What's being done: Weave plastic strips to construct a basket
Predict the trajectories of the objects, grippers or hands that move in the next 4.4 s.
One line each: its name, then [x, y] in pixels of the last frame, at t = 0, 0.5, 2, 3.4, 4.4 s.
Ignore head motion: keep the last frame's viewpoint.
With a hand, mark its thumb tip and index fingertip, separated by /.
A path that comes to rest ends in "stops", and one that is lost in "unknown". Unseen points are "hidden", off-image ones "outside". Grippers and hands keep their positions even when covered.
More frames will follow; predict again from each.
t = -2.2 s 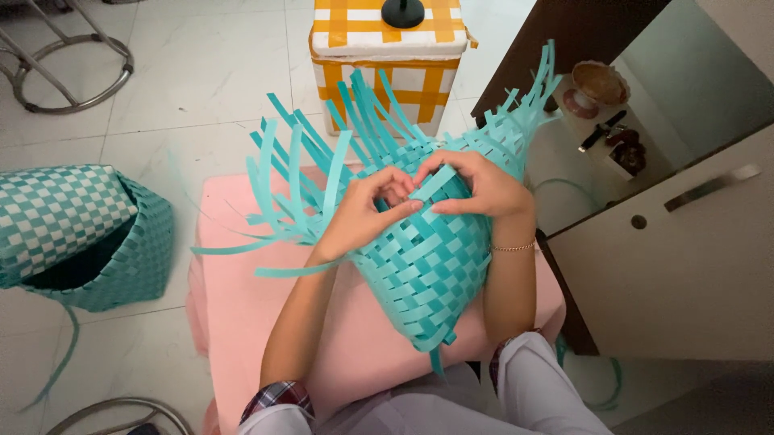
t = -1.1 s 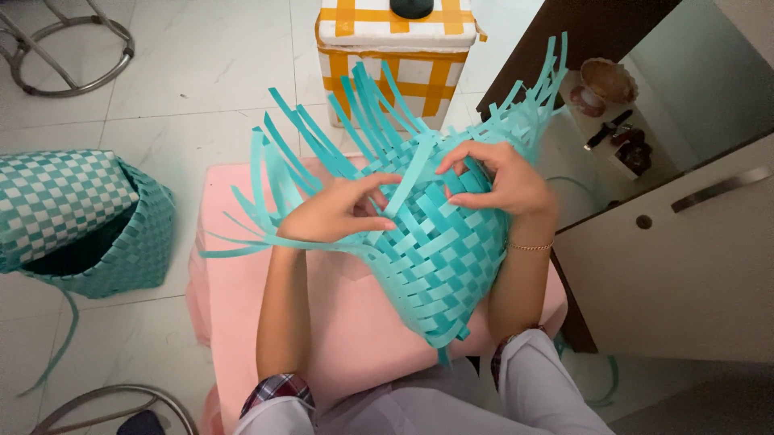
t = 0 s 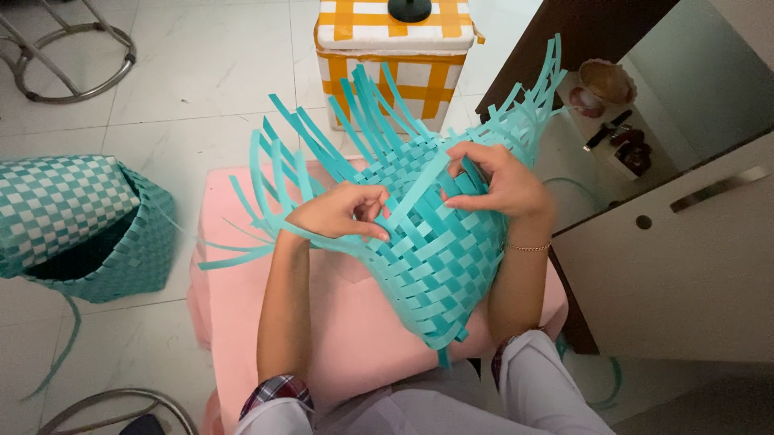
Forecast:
left hand: [388, 237]/[380, 220] [396, 247]/[396, 214] [398, 233]/[408, 202] [389, 246]/[412, 191] [401, 234]/[397, 213]
right hand: [445, 200]/[446, 166] [443, 205]/[436, 171] [444, 210]/[432, 160] [462, 195]/[465, 184] [484, 195]/[481, 193]

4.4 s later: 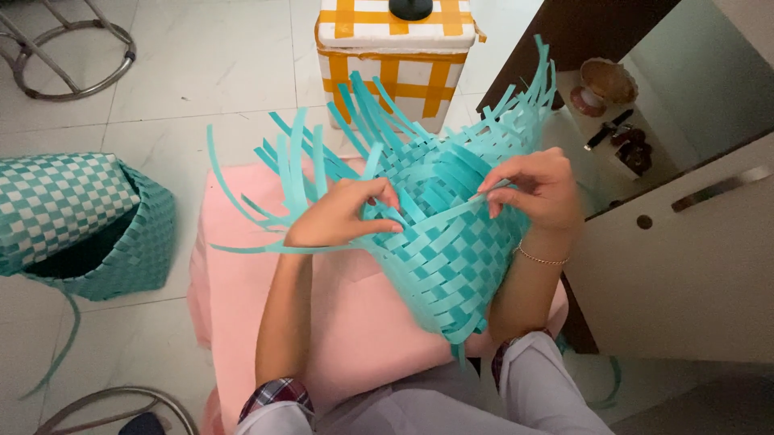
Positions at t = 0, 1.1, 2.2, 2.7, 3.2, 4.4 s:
left hand: [400, 231]/[397, 210] [395, 195]/[400, 171] [243, 228]/[290, 207] [430, 199]/[430, 179] [439, 217]/[437, 198] [443, 222]/[436, 187]
right hand: [483, 192]/[480, 190] [481, 187]/[476, 184] [473, 179]/[468, 176] [471, 184]/[467, 179] [463, 198]/[462, 174] [448, 214]/[441, 187]

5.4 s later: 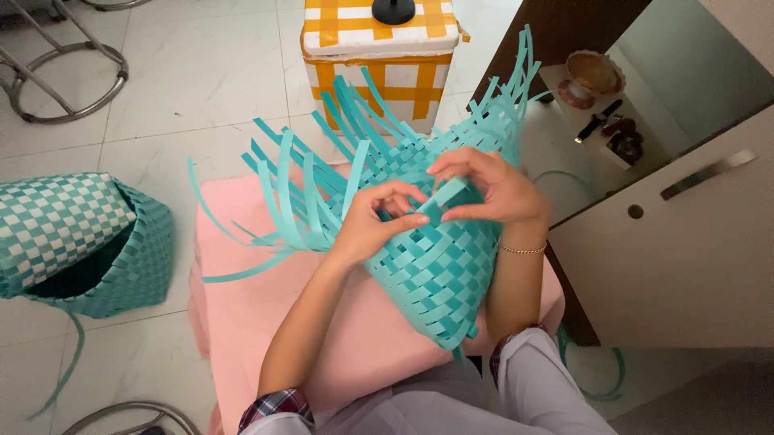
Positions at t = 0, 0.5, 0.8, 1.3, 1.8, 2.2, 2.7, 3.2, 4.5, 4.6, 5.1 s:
half-woven teal plastic basket with loose strip ends: [426, 230] [427, 228] [430, 224] [429, 225] [427, 221] [424, 223] [401, 240] [399, 249] stops
left hand: [427, 220]/[421, 197] [426, 207]/[402, 219] [420, 200]/[411, 193] [429, 195]/[424, 187] [425, 186]/[411, 180] [424, 193]/[407, 182] [397, 232]/[395, 206] [406, 229]/[400, 209] [412, 233]/[397, 218] [413, 236]/[396, 217] [411, 233]/[389, 210]
right hand: [440, 217]/[429, 171] [441, 194]/[424, 177] [446, 182]/[428, 165] [447, 188]/[426, 167] [453, 151]/[437, 136] [472, 169]/[472, 193] [455, 247]/[451, 247] [426, 223]/[419, 216] [425, 223]/[435, 239] [429, 223]/[434, 228] [421, 223]/[426, 223]

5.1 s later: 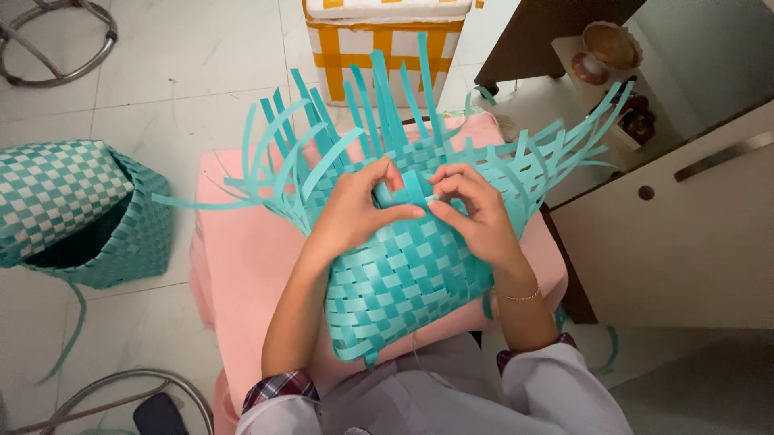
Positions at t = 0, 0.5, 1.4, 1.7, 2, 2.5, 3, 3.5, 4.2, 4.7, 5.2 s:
half-woven teal plastic basket with loose strip ends: [409, 230] [409, 225] [405, 232] [408, 237] [414, 236] [415, 235] [416, 235] stops
left hand: [420, 212]/[397, 187] [396, 266]/[366, 241] [328, 216]/[339, 210] [352, 227]/[364, 222] [361, 221]/[345, 240] [361, 210]/[361, 228] [372, 212]/[349, 232] [401, 205]/[363, 222] [423, 263]/[405, 256] [436, 234]/[430, 233] [439, 217]/[437, 206]
right hand: [431, 202]/[436, 201] [443, 197]/[446, 204] [467, 221]/[469, 230] [477, 227]/[480, 237] [481, 226]/[485, 237] [484, 231]/[488, 242] [488, 238]/[489, 246] [497, 247]/[502, 254] [500, 252]/[506, 259] [496, 252]/[501, 259] [484, 256]/[489, 263]

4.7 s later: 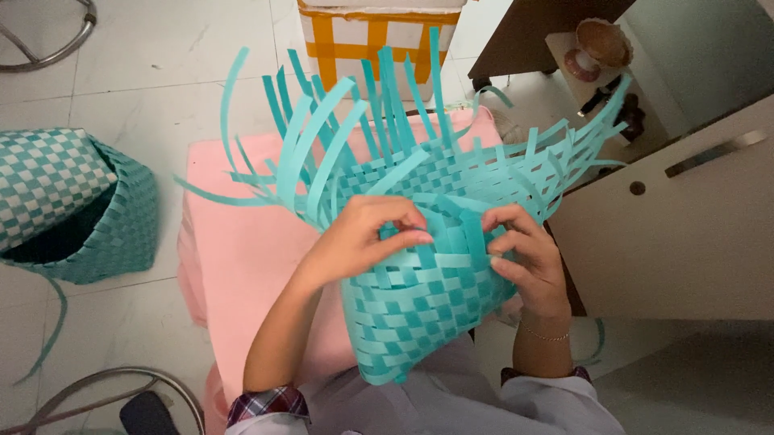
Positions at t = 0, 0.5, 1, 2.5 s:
left hand: [432, 239]/[426, 237] [435, 222]/[433, 209] [440, 243]/[438, 229] [453, 244]/[453, 199]
right hand: [491, 256]/[495, 263] [480, 260]/[484, 267] [489, 245]/[495, 259] [468, 263]/[496, 188]

